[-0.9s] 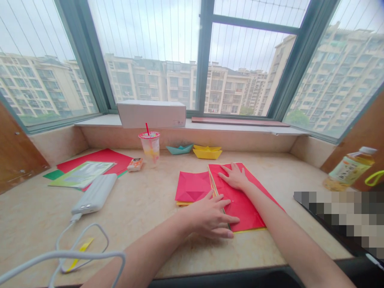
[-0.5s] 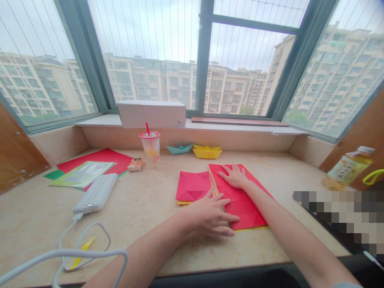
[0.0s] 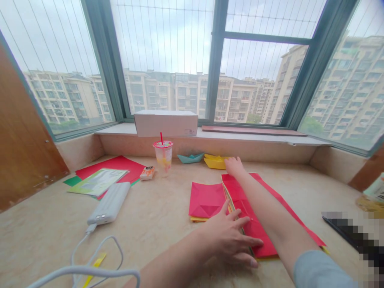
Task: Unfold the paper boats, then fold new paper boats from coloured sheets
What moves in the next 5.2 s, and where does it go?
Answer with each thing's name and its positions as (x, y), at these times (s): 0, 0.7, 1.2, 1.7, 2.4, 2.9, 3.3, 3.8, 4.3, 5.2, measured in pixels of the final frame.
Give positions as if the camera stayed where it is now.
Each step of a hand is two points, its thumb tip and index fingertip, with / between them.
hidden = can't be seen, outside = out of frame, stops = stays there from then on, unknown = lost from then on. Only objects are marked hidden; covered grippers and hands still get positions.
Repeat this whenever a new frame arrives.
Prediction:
yellow paper boat / sheet: (216, 163) (225, 179) (222, 180) (225, 186) (222, 179) (223, 192) (229, 186) (228, 172) (229, 176) (240, 201)
left hand: (259, 268)/(264, 244) (230, 194)/(230, 191) (224, 185)/(223, 188) (225, 188)/(223, 194) (217, 179)/(212, 177) (225, 182)/(231, 191) (233, 191)/(228, 185) (215, 178)/(213, 176) (207, 172)/(203, 170) (221, 183)/(219, 182)
right hand: (224, 166)/(225, 161) (235, 188)/(233, 186) (234, 198)/(227, 196) (230, 198)/(228, 185) (244, 185)/(235, 177) (233, 195)/(225, 188) (231, 204)/(228, 205) (251, 176)/(243, 169) (256, 172)/(251, 167) (254, 174)/(242, 176)

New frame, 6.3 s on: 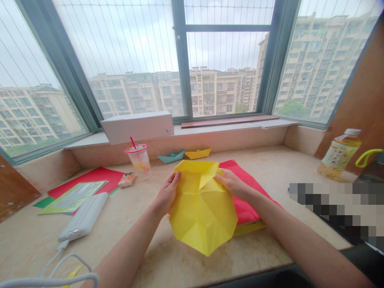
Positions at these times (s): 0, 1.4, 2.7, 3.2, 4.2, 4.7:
yellow paper boat / sheet: (202, 204) (205, 192) (200, 163) (198, 161) (204, 167) (209, 164)
left hand: (182, 172)/(188, 170) (173, 171)/(171, 167) (174, 172)/(170, 167) (171, 170)/(168, 167) (173, 171)/(172, 171) (177, 173)/(177, 174)
right hand: (212, 176)/(205, 177) (229, 161)/(223, 165) (228, 164)/(222, 162) (226, 174)/(220, 171) (230, 160)/(225, 165) (232, 159)/(228, 160)

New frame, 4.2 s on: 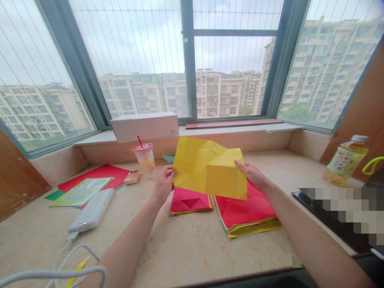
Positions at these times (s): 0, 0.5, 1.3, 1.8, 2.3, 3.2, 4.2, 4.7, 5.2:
yellow paper boat / sheet: (209, 167) (214, 164) (207, 167) (242, 189) (238, 190) (236, 190) (244, 193) stops
yellow paper boat / sheet: (201, 155) (201, 155) (201, 155) (201, 155) (201, 155) (201, 155) (201, 155) (198, 159) (197, 171)
left hand: (178, 170)/(176, 170) (182, 172)/(182, 174) (172, 168)/(172, 170) (192, 184)/(194, 184) unknown
right hand: (234, 162)/(228, 167) (236, 160)/(232, 161) (231, 164)/(226, 165) (265, 196)/(263, 211) (236, 209)/(235, 194) (222, 194)/(222, 182) (206, 164)/(203, 160) (203, 159)/(203, 159) (201, 182)/(203, 188)

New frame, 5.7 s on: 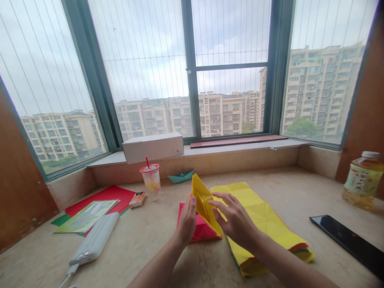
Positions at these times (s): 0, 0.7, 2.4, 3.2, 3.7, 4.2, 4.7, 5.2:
yellow paper boat / sheet: (205, 205) (213, 208) (222, 228) (213, 196) (217, 217) (204, 197) (213, 185) (206, 176)
left hand: (195, 198)/(202, 193) (203, 202)/(207, 193) (219, 222)/(220, 206) (182, 189)/(183, 187) (184, 189)/(188, 192) unknown
right hand: (217, 212)/(207, 204) (222, 202)/(220, 199) (218, 203)/(213, 201) (245, 181)/(237, 180) (242, 182)/(236, 188) (236, 193)/(230, 201) (239, 185)/(237, 190) (238, 186)/(236, 188)

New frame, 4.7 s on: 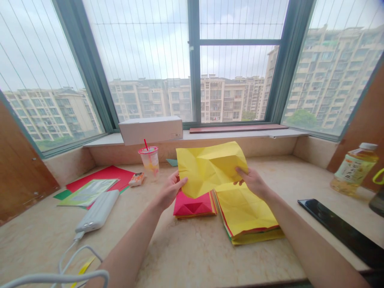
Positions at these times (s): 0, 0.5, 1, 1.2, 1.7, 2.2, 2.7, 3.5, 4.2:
yellow paper boat / sheet: (211, 168) (204, 160) (216, 175) (219, 170) (217, 169) (245, 202) (240, 199) (243, 198) (245, 192)
left hand: (189, 179)/(190, 171) (177, 170)/(177, 167) (185, 174)/(184, 171) (188, 176)/(189, 174) (181, 171)/(182, 170) (204, 194)/(208, 194) (217, 215)/(221, 201) (222, 215)/(224, 204) (218, 202)/(219, 190)
right hand: (236, 169)/(233, 174) (235, 170)/(232, 172) (241, 165)/(235, 165) (244, 163)/(239, 162) (246, 162)/(243, 157) (305, 215)/(324, 201) (238, 215)/(236, 198) (255, 183)/(254, 184) (256, 179)/(250, 175)

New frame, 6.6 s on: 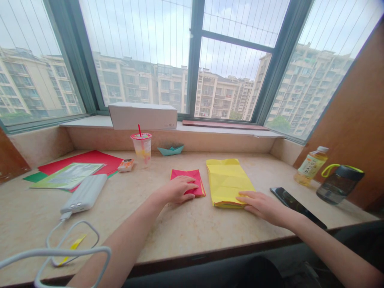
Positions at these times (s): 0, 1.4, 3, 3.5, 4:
teal paper boat: (171, 150) (171, 150) (167, 151) (184, 165) (202, 178)
left hand: (194, 197)/(198, 191) (185, 193)/(190, 181) (187, 182)/(186, 180) (179, 163)/(183, 163) unknown
right hand: (245, 209)/(236, 201) (235, 184)/(236, 178) (181, 157)/(180, 160) (189, 187)/(185, 187) (201, 177)/(202, 175)

